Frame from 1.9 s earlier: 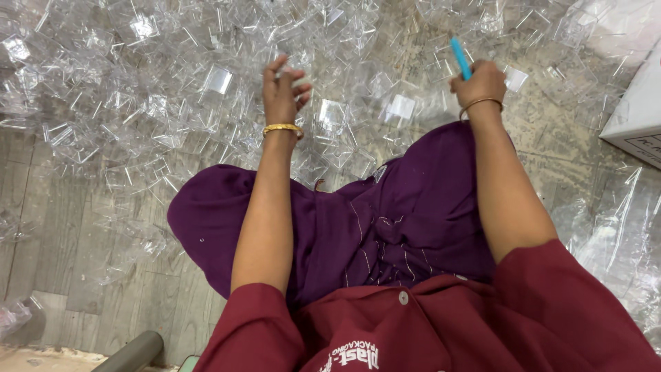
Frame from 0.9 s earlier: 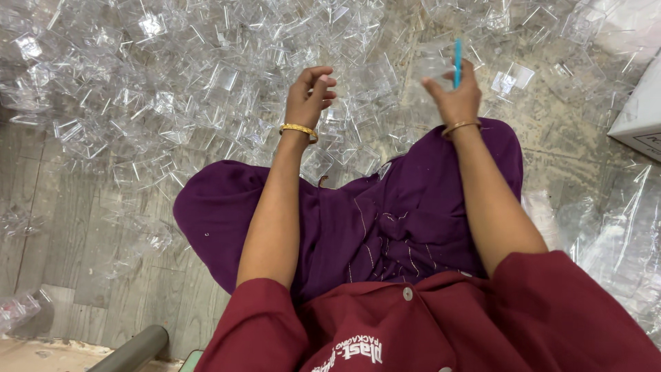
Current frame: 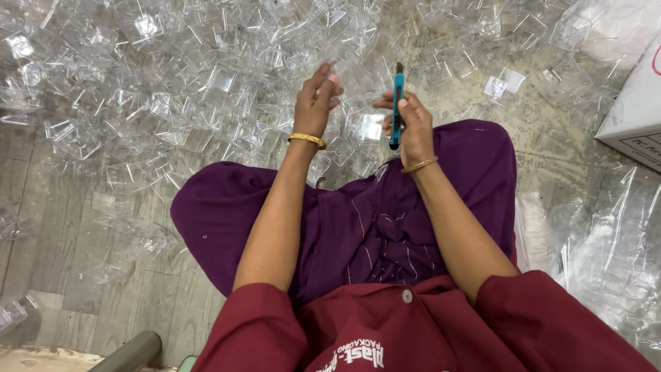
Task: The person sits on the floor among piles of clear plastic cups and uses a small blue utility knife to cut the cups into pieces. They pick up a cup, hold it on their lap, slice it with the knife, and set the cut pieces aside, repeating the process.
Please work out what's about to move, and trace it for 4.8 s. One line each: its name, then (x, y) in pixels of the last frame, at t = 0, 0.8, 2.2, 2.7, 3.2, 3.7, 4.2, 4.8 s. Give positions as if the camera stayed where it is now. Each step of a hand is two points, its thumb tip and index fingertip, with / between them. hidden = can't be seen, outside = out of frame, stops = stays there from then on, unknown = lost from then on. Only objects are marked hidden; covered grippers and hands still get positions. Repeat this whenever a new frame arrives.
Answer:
blue utility knife: (397, 105) (392, 106) (409, 90) (379, 70) (380, 115) (360, 121) (393, 103) (375, 110)
clear plastic cup: (356, 83) (358, 92) (363, 80) (351, 89) (324, 98) (323, 98) (349, 101) (326, 94)
left hand: (337, 77)/(331, 59) (338, 78)/(344, 73) (335, 77)/(329, 53) (323, 70)/(340, 76) (304, 76)/(326, 83) (301, 79)/(322, 83) (329, 82)/(343, 84) (304, 71)/(318, 81)
right hand: (400, 98)/(387, 91) (366, 111)/(371, 80) (398, 66)/(392, 86) (357, 101)/(368, 61) (380, 119)/(373, 111) (361, 128)/(353, 128) (373, 100)/(371, 94) (372, 108)/(366, 108)

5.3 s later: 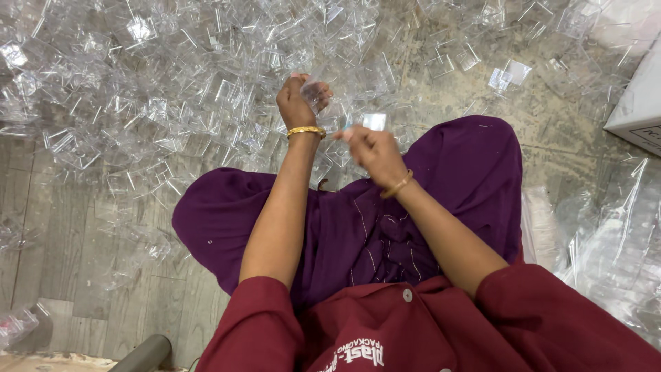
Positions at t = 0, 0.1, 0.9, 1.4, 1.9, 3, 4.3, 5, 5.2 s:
blue utility knife: (351, 135) (342, 145) (391, 81) (383, 108) (375, 104) hidden (383, 121) (392, 111) (397, 115)
clear plastic cup: (317, 94) (315, 96) (346, 89) (332, 98) (345, 97) hidden hidden hidden hidden
clear plastic cup: (509, 75) (509, 75) (509, 75) (509, 75) (509, 75) (509, 75) (338, 103) (361, 104) (353, 98)
left hand: (293, 75)/(307, 77) (292, 76)/(305, 78) (316, 76)/(329, 76) (297, 78)/(309, 82) (313, 81)/(326, 92) (335, 96)/(335, 84) (322, 77)/(336, 88) (326, 73)/(342, 79) (316, 68)/(343, 69)
right hand: (343, 138)/(334, 142) (344, 140)/(333, 142) (365, 83)/(364, 73) (357, 113)/(370, 83) (345, 120)/(359, 90) (542, 64)/(575, 49) (378, 122)/(374, 119) (366, 135)/(383, 85) (368, 141)/(377, 87)

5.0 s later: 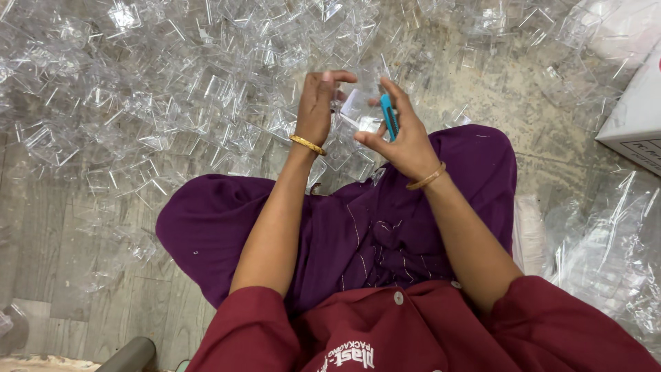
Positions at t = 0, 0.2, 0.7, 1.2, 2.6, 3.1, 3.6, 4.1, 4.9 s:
blue utility knife: (388, 115) (393, 119) (470, 62) (412, 70) (414, 108) (462, 92) (435, 75) (395, 119) (409, 103)
clear plastic cup: hidden hidden hidden hidden (375, 97) (408, 93) (363, 93) (358, 88) (357, 93)
left hand: (322, 72)/(338, 79) (312, 67)/(340, 68) (332, 82)/(335, 73) (325, 85)/(334, 82) (368, 118)/(355, 85) (373, 120)/(360, 68) (352, 109)/(357, 86) (351, 97)/(348, 83) (349, 109)/(352, 98)
right hand: (361, 138)/(381, 88) (363, 144)/(374, 89) (439, 82)/(467, 45) (421, 71)/(421, 53) (393, 105)/(398, 79) (412, 109)/(432, 71) (415, 93)/(425, 50) (385, 119)/(380, 122) (376, 126)/(412, 121)

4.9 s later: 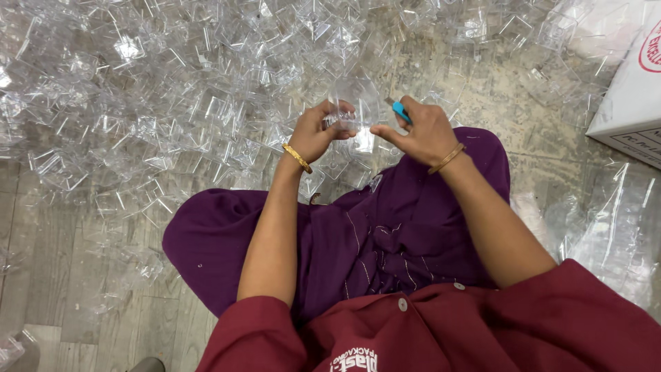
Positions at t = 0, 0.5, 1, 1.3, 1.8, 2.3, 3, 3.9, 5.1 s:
blue utility knife: (401, 112) (390, 124) (401, 91) (387, 89) (383, 114) (403, 136) (394, 120) (379, 129) (498, 77)
clear plastic cup: (351, 105) (354, 107) (360, 104) (356, 100) (238, 99) (193, 116) (297, 113) (346, 111) hidden
left hand: (344, 121)/(346, 111) (343, 119)/(347, 109) (357, 131)/(348, 83) (365, 141)/(346, 92) (270, 93)/(211, 72) (208, 94)/(160, 104) (318, 121)/(275, 87) (349, 130)/(323, 86) (327, 108)/(318, 69)
right hand: (371, 135)/(405, 128) (370, 127)/(394, 130) (378, 98)/(381, 92) (369, 98)/(381, 79) (383, 112)/(373, 110) (401, 110)/(389, 106) (389, 111)/(376, 112) (348, 132)/(379, 140) (482, 81)/(487, 81)

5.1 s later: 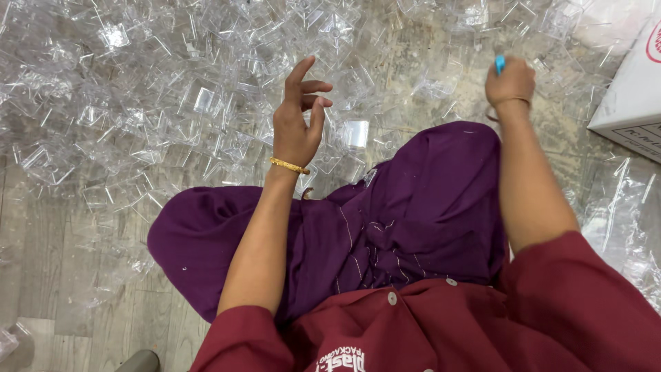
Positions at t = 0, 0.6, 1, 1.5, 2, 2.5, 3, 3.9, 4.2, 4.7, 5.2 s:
blue utility knife: (500, 66) (402, 116) (421, 109) (385, 116) (372, 129) (372, 112) (359, 128) (393, 130) (373, 123) (364, 122) (366, 128)
clear plastic cup: hidden (358, 104) (356, 93) (350, 92) (348, 96) (338, 93) (340, 94) (349, 97) (329, 98) (331, 104) (332, 103)
left hand: (320, 100)/(310, 58) (334, 124)/(337, 71) (342, 108)/(340, 89) (333, 101)/(330, 85) (337, 109)/(325, 81) (327, 99)/(315, 79) (324, 101)/(316, 79) (324, 95)/(329, 78) (302, 85)/(317, 87) (306, 90)/(317, 97) (306, 88)/(315, 94)
right hand: (483, 71)/(488, 70) (394, 110)/(388, 104) (392, 105)/(400, 85) (348, 123)/(382, 127) (355, 121)/(371, 137) (336, 130)/(375, 126) (341, 118)/(360, 136) (373, 106)/(374, 111) (361, 126)/(364, 115) (331, 134)/(362, 122) (336, 138)/(351, 123)

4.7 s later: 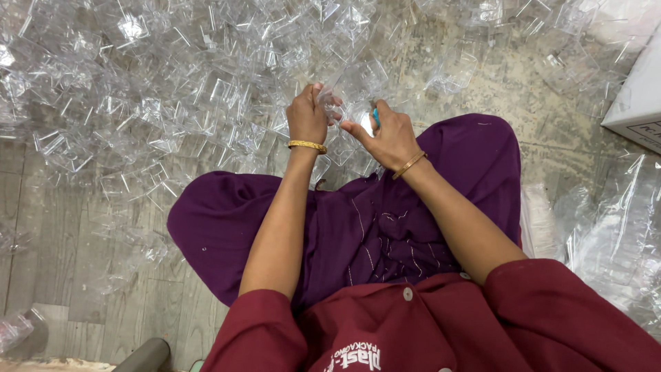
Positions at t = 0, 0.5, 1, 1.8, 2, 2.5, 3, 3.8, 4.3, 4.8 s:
blue utility knife: (376, 117) (379, 121) (490, 67) (405, 109) (392, 114) (405, 125) (407, 106) (520, 49) (416, 76) (392, 91)
clear plastic cup: (343, 98) (345, 97) (470, 56) hidden hidden hidden hidden hidden hidden hidden
clear plastic cup: hidden hidden hidden hidden hidden hidden hidden hidden (393, 66) (359, 89)
left hand: (319, 85)/(329, 91) (319, 82)/(327, 89) (318, 86)/(320, 71) (321, 83)/(331, 66) (335, 89)/(337, 54) (337, 92)/(348, 58) (346, 94)/(351, 62) (321, 77)/(313, 47) (306, 75)/(298, 45) (338, 101)/(347, 69)
right hand: (343, 128)/(373, 116) (349, 131)/(364, 116) (479, 69)/(471, 59) (373, 113)/(395, 65) (355, 127)/(373, 77) (380, 121)/(389, 73) (365, 124)/(396, 60) (471, 74)/(506, 25) (387, 85)/(422, 52) (365, 111)/(380, 73)

